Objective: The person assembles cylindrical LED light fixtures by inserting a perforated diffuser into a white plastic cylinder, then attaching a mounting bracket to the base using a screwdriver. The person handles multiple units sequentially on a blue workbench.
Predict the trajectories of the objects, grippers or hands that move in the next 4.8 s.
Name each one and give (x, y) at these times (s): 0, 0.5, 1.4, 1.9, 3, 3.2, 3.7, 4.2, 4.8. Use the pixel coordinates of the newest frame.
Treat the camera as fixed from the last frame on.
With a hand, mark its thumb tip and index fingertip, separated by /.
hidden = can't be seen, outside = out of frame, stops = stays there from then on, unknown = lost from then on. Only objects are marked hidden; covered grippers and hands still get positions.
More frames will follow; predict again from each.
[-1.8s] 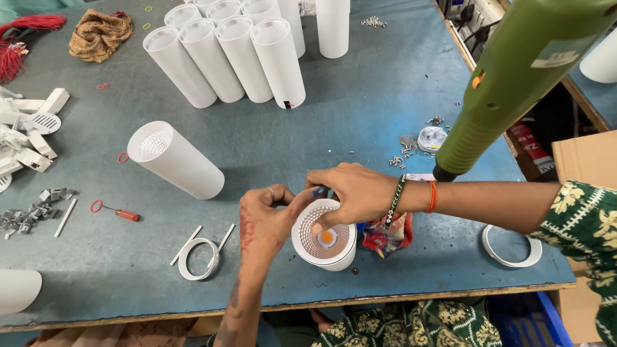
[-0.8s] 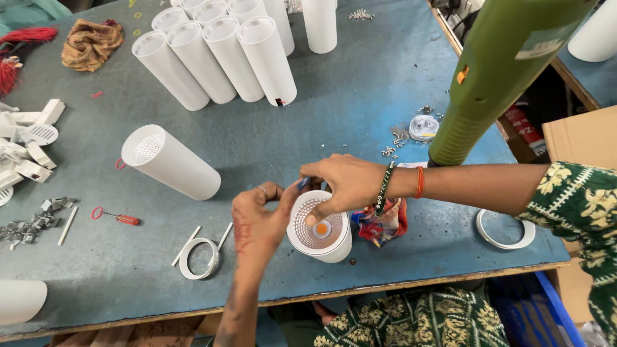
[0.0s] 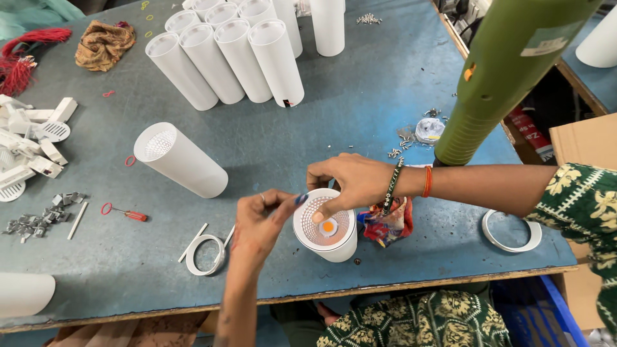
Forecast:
white cylinder light with perforated reflector: (327, 227) (327, 231) (328, 232) (328, 233) (315, 233) (319, 234) (314, 238) (319, 238) (312, 243)
left hand: (301, 199)/(300, 203) (302, 207)/(307, 201) (298, 214)/(305, 206) (298, 216)/(304, 209) (291, 195)/(310, 194) (319, 191)/(327, 192) (304, 191)/(310, 187) (318, 186)/(315, 184) (306, 187)/(301, 186)
right hand: (318, 224)/(320, 194) (319, 228)/(320, 199) (320, 226)/(322, 198) (318, 228)/(320, 200) (329, 248)/(330, 217) (323, 264)/(324, 249) (331, 270)/(323, 247) (348, 246)/(333, 239) (340, 246)/(327, 228)

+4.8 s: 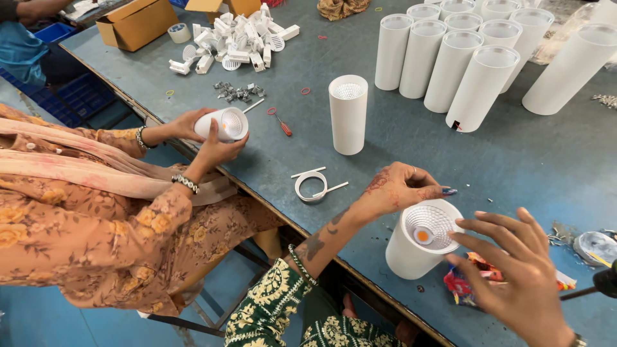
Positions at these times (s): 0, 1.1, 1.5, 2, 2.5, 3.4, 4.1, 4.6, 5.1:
white cylinder light with perforated reflector: (422, 240) (432, 247) (436, 256) (443, 244) (438, 243) (446, 245) (444, 245) (448, 247) (441, 251)
left hand: (450, 197)/(440, 195) (462, 210)/(457, 207) (469, 223)/(468, 222) (451, 205)/(444, 201) (455, 204)/(442, 201) (470, 210)/(464, 203) (467, 209)/(464, 203) (471, 202)/(445, 205) (475, 210)/(474, 207)
right hand: (452, 259)/(454, 236) (438, 266)/(440, 254) (440, 272)/(446, 263) (489, 265)/(482, 240) (451, 264)/(438, 243) (451, 272)/(463, 252) (449, 269)/(460, 252) (461, 266)/(461, 249) (435, 261)/(443, 252)

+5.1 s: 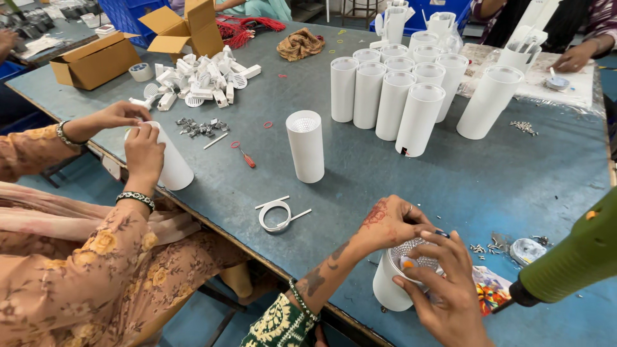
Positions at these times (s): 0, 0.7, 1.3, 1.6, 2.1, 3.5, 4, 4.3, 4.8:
white cylinder light with perforated reflector: (403, 273) (389, 266) (399, 262) (391, 256) (392, 248) (397, 224) (394, 227) (397, 231) (404, 232)
left hand: (431, 231)/(431, 228) (421, 231)/(421, 227) (422, 220)/(419, 214) (412, 221)/(414, 220) (364, 198)/(366, 206) (400, 268)/(367, 209) (393, 252)/(371, 213) (373, 174)/(386, 175) (425, 198)/(424, 199)
right hand: (399, 283)/(405, 273) (390, 276)/(396, 265) (405, 274)/(410, 259) (385, 269)/(388, 259) (422, 257)/(423, 237) (442, 249)/(459, 220) (411, 264)/(411, 242) (410, 266)/(428, 236) (393, 232)/(400, 224)

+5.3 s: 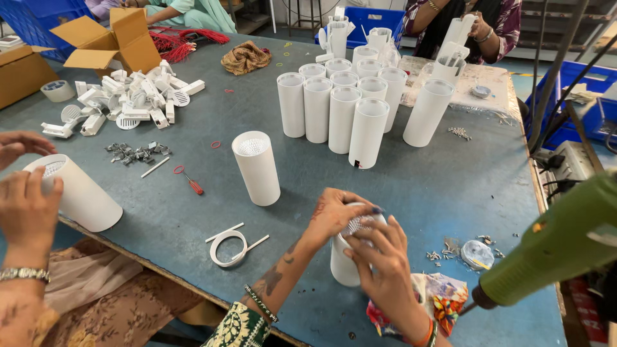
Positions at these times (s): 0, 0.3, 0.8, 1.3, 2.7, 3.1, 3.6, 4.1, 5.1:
white cylinder light with perforated reflector: (354, 246) (350, 232) (326, 188) (304, 130) (279, 142) stops
white cylinder light with bare LED: (368, 133) (368, 133) (368, 133) (368, 133) (368, 133) (368, 128) (361, 178) (340, 241) (351, 239)
multicoloured cloth rag: (426, 304) (426, 304) (426, 304) (426, 304) (426, 304) (426, 304) (426, 304) (426, 304) (416, 291)
left hand: (373, 207)/(371, 208) (322, 214)/(329, 194) (342, 221)/(307, 187) (321, 165)/(293, 140) (331, 117)/(319, 77) (370, 136)/(355, 108) (344, 195)/(344, 183) (337, 251)/(323, 232) (343, 273)/(324, 240)
right hand: (347, 251)/(346, 236) (387, 236)/(396, 209) (359, 264)/(364, 230) (351, 274)/(351, 248) (350, 265)/(350, 243) (349, 264)/(350, 244) (350, 266)/(351, 245) (371, 261)/(365, 255) (388, 292)/(390, 275)

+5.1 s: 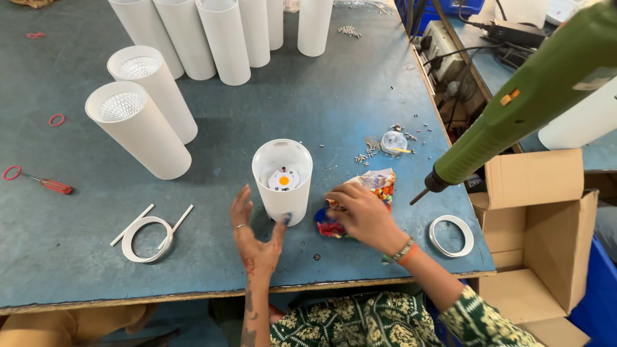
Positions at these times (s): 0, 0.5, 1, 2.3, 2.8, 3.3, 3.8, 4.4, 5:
white cylinder light with bare LED: (283, 183) (283, 183) (283, 183) (273, 182) (284, 193) (296, 204) (304, 207) (295, 256) (312, 224)
multicoloured cloth rag: (357, 202) (327, 229) (337, 227) (292, 169) (296, 188) (301, 209) (315, 205) (319, 257) (330, 222)
left hand: (284, 217)/(252, 193) (314, 249)/(312, 236) (300, 249)/(299, 239) (300, 211)/(280, 175) (309, 216)/(260, 178) (315, 225)/(269, 187) (317, 231)/(274, 190) (283, 283)/(281, 217) (309, 241)/(276, 207)
right hand: (332, 214)/(329, 198) (333, 227)/(320, 213) (358, 202)/(348, 197) (292, 217)/(283, 185) (307, 214)/(291, 195) (318, 237)/(298, 216) (313, 242)/(308, 211) (339, 267)/(333, 256) (349, 249)/(331, 230)

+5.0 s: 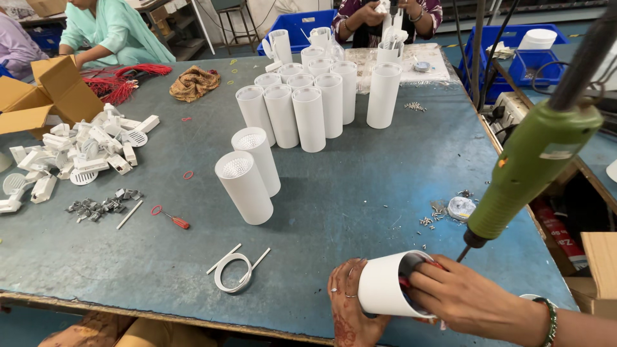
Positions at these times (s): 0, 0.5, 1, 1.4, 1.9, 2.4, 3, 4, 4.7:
white cylinder light with bare LED: (397, 284) (394, 313) (412, 289) (398, 300) (415, 291) (403, 299) (351, 273) (364, 254) (356, 248)
multicoloured cloth rag: (415, 285) (428, 309) (440, 283) (439, 285) (437, 288) (427, 313) (405, 263) (420, 261) (415, 249)
left hand: (394, 303)/(363, 262) (381, 323)/(351, 271) (396, 315)/(376, 265) (397, 329)/(377, 285) (405, 312)/(400, 258) (398, 309)/(374, 276) (344, 280)/(340, 260) (384, 298)/(340, 256) (378, 290)/(333, 246)
right hand: (438, 317)/(419, 293) (447, 331)/(429, 318) (448, 290)/(436, 282) (442, 321)/(442, 297) (441, 306)/(437, 300) (446, 332)/(424, 304) (410, 291)/(404, 259) (392, 292)/(389, 278) (397, 293)/(395, 278)

